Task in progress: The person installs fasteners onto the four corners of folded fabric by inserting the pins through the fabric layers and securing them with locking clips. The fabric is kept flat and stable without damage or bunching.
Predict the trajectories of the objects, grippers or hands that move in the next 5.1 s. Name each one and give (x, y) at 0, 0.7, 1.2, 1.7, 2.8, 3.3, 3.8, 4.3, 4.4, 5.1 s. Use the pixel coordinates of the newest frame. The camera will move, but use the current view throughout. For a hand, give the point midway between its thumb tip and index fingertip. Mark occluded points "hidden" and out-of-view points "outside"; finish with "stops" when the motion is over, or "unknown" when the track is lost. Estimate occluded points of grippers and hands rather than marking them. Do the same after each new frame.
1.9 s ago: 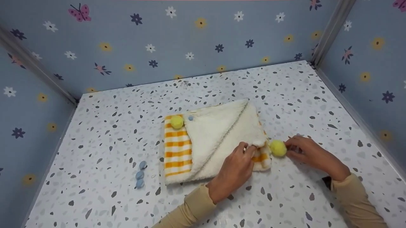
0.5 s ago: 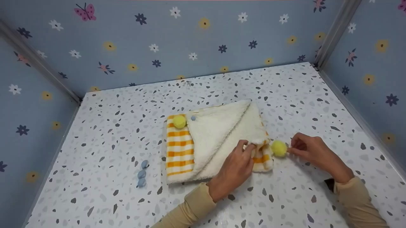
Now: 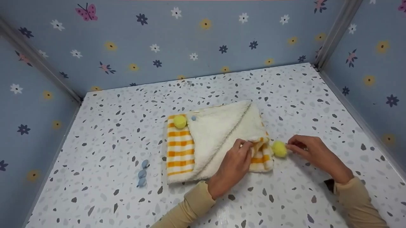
small blue-headed pin: (287, 145) (281, 142) (269, 139) (259, 140) hidden hidden hidden hidden hidden hidden
left hand: (249, 144) (243, 136) (240, 133) (237, 132) (238, 133) (241, 136) (238, 139) (219, 138) (217, 138) (199, 139)
right hand: (281, 145) (275, 142) (264, 139) (255, 139) (244, 141) (246, 137) (247, 139) (247, 141) stops

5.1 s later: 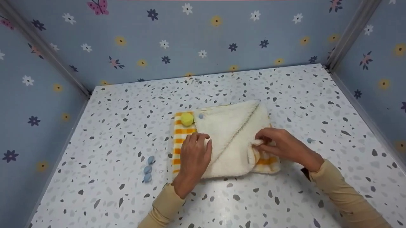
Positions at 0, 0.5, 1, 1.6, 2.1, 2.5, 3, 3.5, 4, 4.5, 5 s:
round blue locking clip: (151, 160) (151, 160) hidden hidden hidden hidden hidden (160, 140) (174, 136) (191, 132) (207, 129)
left hand: (206, 137) (189, 138) (172, 140) (156, 147) (151, 154) (152, 155) (153, 146) (158, 135) (173, 131) (189, 127) (206, 125)

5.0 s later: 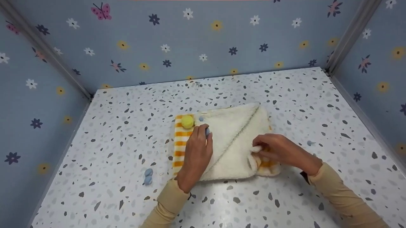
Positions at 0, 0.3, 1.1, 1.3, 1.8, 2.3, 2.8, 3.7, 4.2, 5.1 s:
small blue-headed pin: hidden hidden hidden hidden hidden hidden hidden (251, 144) (244, 136) (232, 126)
round blue locking clip: (207, 132) (217, 134) (238, 140) (242, 141) hidden hidden hidden hidden hidden hidden
left hand: (206, 127) (216, 130) (238, 135) (240, 135) (243, 137) (245, 139) (248, 140) (241, 144) (238, 139) (225, 132)
right hand: (251, 149) (251, 148) (251, 149) (250, 149) (250, 149) (250, 149) (250, 146) (251, 143) (246, 139) (236, 132)

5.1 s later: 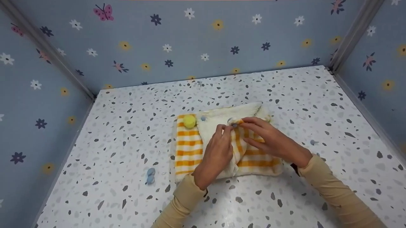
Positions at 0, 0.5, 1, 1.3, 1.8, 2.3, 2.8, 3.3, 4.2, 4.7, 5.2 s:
small blue-headed pin: (234, 125) (226, 121) (221, 117) (217, 114) (211, 108) (205, 113) stops
left hand: (227, 131) (223, 128) (214, 126) (209, 123) (202, 124) (204, 127) (207, 126) (213, 125) (232, 135) (241, 140) (248, 144)
right hand: (238, 131) (230, 127) (223, 122) (219, 118) (212, 112) (206, 113) (206, 116) (212, 118) (228, 125) (235, 128) (240, 131)

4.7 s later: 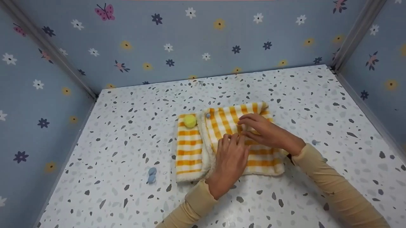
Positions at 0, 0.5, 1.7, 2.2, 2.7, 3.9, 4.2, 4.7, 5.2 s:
left hand: (242, 140) (249, 143) (265, 163) (257, 161) (256, 158) (253, 147) (252, 147) (249, 140) (250, 140)
right hand: (236, 128) (241, 130) (263, 136) (270, 137) (278, 136) (305, 143) (304, 145) stops

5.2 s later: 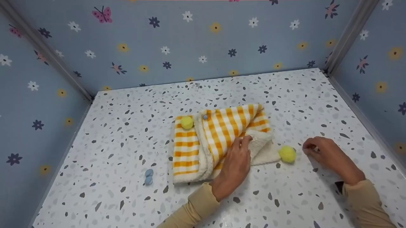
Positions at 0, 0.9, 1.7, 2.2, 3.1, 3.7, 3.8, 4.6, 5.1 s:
small blue-headed pin: (304, 149) (292, 140) (273, 138) (263, 136) hidden hidden hidden hidden hidden
left hand: (246, 140) (245, 140) (245, 140) (244, 138) (242, 138) (240, 134) (240, 136) (243, 138) (242, 139)
right hand: (299, 148) (286, 140) (268, 138) (260, 136) (251, 141) (250, 143) (250, 144) (245, 140) (244, 143)

